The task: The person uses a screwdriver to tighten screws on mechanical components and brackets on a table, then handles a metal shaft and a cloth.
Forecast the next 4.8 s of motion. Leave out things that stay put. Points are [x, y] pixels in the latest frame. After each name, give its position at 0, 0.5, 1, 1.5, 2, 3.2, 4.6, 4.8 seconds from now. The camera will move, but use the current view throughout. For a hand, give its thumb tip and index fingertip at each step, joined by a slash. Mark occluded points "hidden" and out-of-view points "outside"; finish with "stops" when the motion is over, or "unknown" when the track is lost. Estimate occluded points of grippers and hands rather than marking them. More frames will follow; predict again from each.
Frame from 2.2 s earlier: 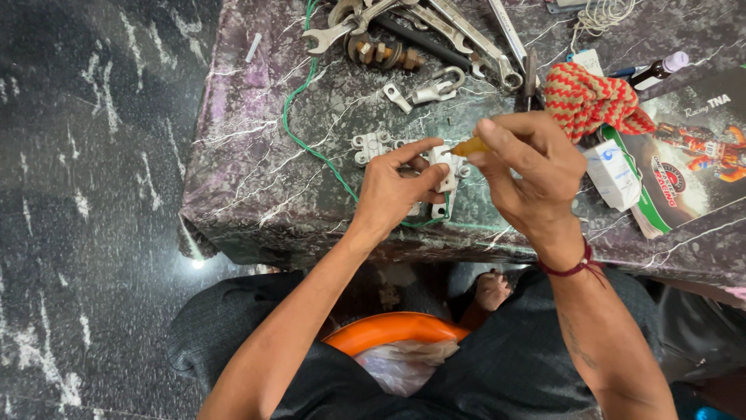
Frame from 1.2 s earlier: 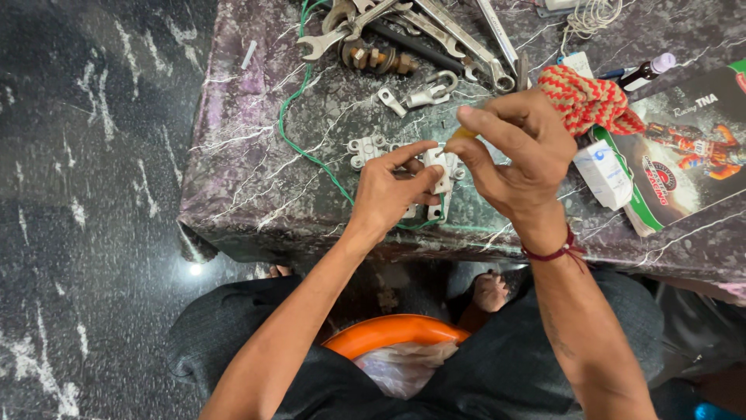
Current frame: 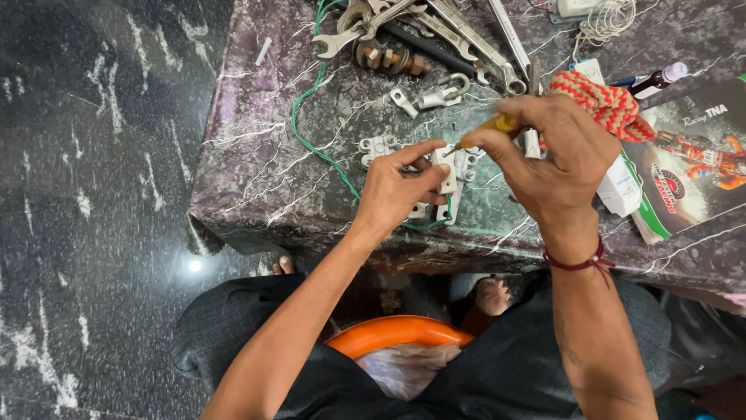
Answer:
yellow-handled screwdriver: [487, 129] [468, 137] [487, 132] [504, 150] [479, 142] [463, 140] [468, 124] [482, 121]
white plastic connector block: [445, 168] [445, 170] [444, 168] [447, 173] [445, 172] [442, 171] [433, 162] [431, 159]
left hand: [443, 171]/[446, 146] [444, 173]/[444, 147] [444, 172]/[447, 148] [446, 177]/[449, 152] [444, 172]/[446, 149] [442, 171]/[444, 146] [432, 170]/[434, 139] [428, 161]/[432, 135]
right hand: [470, 132]/[505, 109] [473, 132]/[472, 108] [461, 144]/[496, 113] [450, 157]/[520, 157] [464, 139]/[477, 113] [479, 128]/[461, 110] [454, 127]/[459, 121] [457, 123]/[459, 116]

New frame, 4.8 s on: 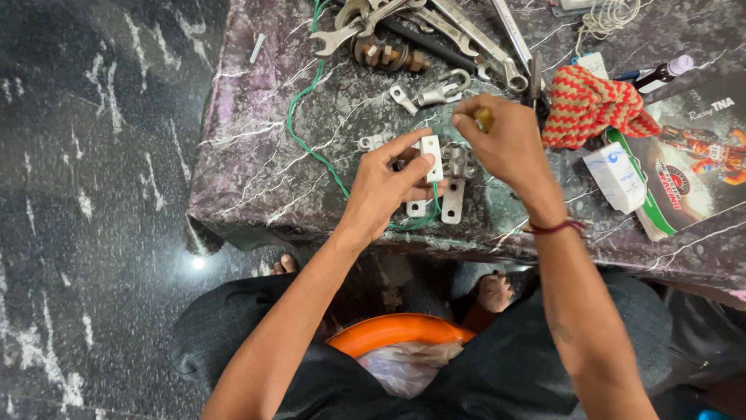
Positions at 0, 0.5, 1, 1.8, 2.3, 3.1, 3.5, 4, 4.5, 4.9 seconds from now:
yellow-handled screwdriver: [483, 118] [478, 177] [466, 190] [472, 196] [470, 199] [550, 119] [507, 134] [485, 150] [477, 159] [476, 160]
right hand: [457, 120]/[460, 113] [446, 174]/[443, 159] [455, 183]/[435, 168] [474, 189]/[436, 170] [473, 196]/[433, 172] [564, 100]/[578, 79] [510, 139]/[543, 103] [496, 145]/[511, 121] [494, 149]/[484, 135] [495, 150]/[488, 143]

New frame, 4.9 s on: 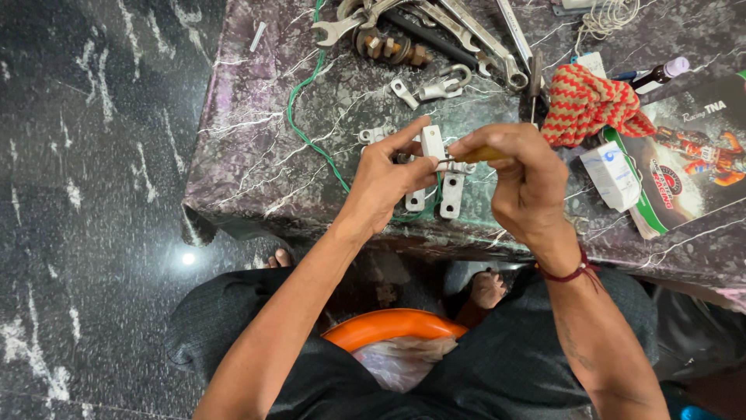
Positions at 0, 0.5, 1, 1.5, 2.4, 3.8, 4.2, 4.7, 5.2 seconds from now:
right hand: [497, 145]/[492, 136] [495, 146]/[485, 139] [487, 148]/[486, 123] [463, 160]/[507, 107] [474, 152]/[506, 116] [469, 152]/[507, 109] [472, 150]/[497, 125] stops

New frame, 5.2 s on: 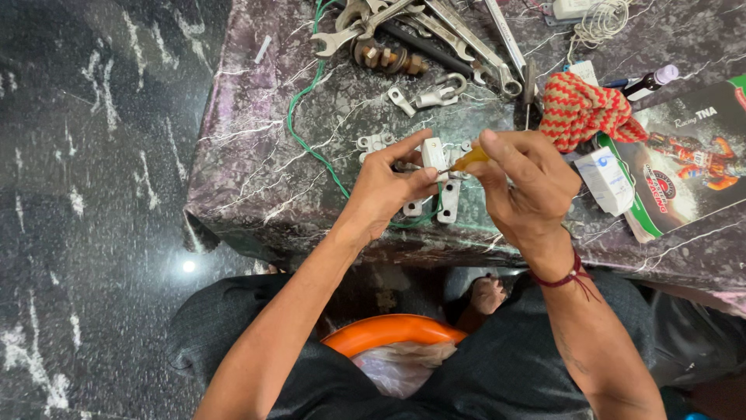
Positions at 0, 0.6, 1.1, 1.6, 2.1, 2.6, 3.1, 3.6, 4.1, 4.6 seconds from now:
yellow-handled screwdriver: [471, 160] [477, 160] [487, 144] [485, 149] [479, 158] [475, 167] [473, 167] [465, 166] stops
white plastic connector block: [434, 157] [436, 159] [419, 144] [407, 140] [401, 140] [402, 143] [398, 143] [401, 145] [402, 148] [406, 150]
green wire: [288, 125] [288, 125] [288, 125] [282, 119] [284, 117] stops
left hand: [434, 175]/[430, 136] [436, 176]/[435, 136] [424, 160]/[423, 120] [412, 155]/[417, 123] [407, 155]/[410, 125] [408, 160]/[412, 131] [405, 159]/[409, 131] [407, 165]/[410, 132] [410, 167]/[411, 132] [417, 169]/[418, 123]
right hand: [471, 157]/[488, 129] [462, 163]/[491, 134] [501, 142]/[541, 128] [499, 157]/[510, 130] [486, 165]/[504, 148] [481, 178]/[498, 155] [474, 177]/[488, 164] [476, 166]/[489, 161] stops

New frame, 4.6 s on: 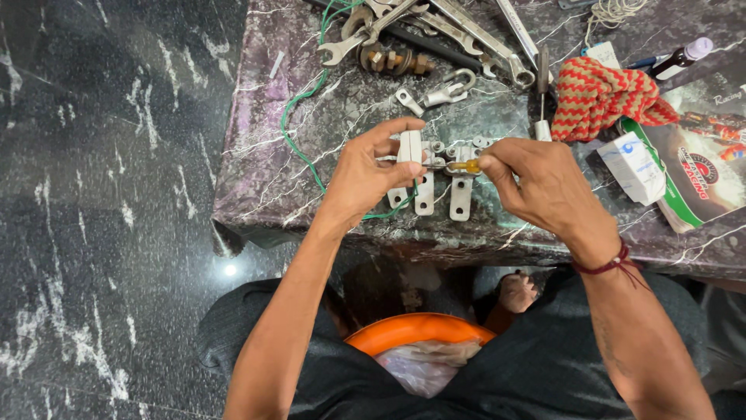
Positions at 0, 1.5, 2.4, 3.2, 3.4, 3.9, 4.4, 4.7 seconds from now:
white plastic connector block: [410, 153] [405, 150] [400, 150] [405, 153] [401, 146] [406, 138] stops
left hand: [421, 170]/[421, 126] [415, 166]/[416, 120] [410, 168]/[410, 117] [411, 171]/[421, 124] [406, 165]/[412, 114] [405, 154]/[399, 102] [409, 160]/[408, 114] [412, 167]/[409, 111]
right hand: [480, 160]/[489, 161] [465, 175]/[470, 165] [458, 175]/[463, 161] [462, 168]/[459, 189] [454, 182]/[465, 167] [480, 170]/[460, 156] [483, 175]/[461, 158] [487, 173]/[462, 157]

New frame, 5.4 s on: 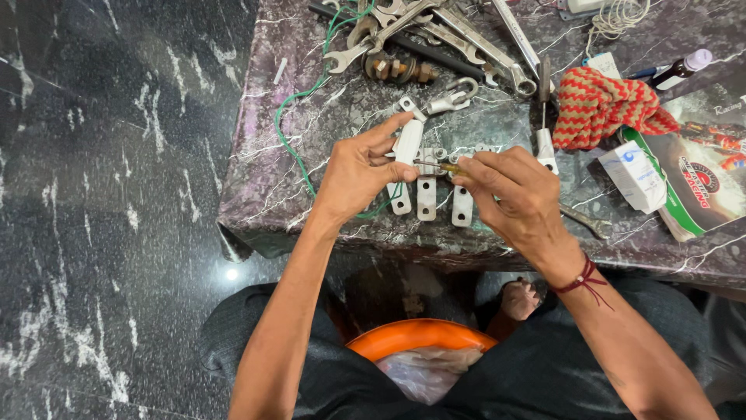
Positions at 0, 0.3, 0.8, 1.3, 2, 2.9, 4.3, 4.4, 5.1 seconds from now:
yellow-handled screwdriver: [458, 170] [463, 170] [456, 171] [462, 171] [462, 145] [474, 153] [457, 168] [464, 169] [473, 166]
green wire: [276, 120] [275, 117] [274, 114] [275, 112] [270, 114] [269, 111] [265, 101] stops
left hand: [417, 175]/[407, 113] [417, 172]/[410, 110] [417, 174]/[414, 116] [417, 169]/[416, 117] [410, 150]/[411, 127] [417, 154]/[407, 127] stops
right hand: [465, 178]/[464, 159] [459, 177]/[462, 161] [464, 172]/[465, 168] [472, 171]/[470, 165] [468, 159]/[470, 138] [488, 175]/[458, 147] [469, 166]/[462, 178] [465, 173]/[461, 167] [467, 167]/[468, 163]

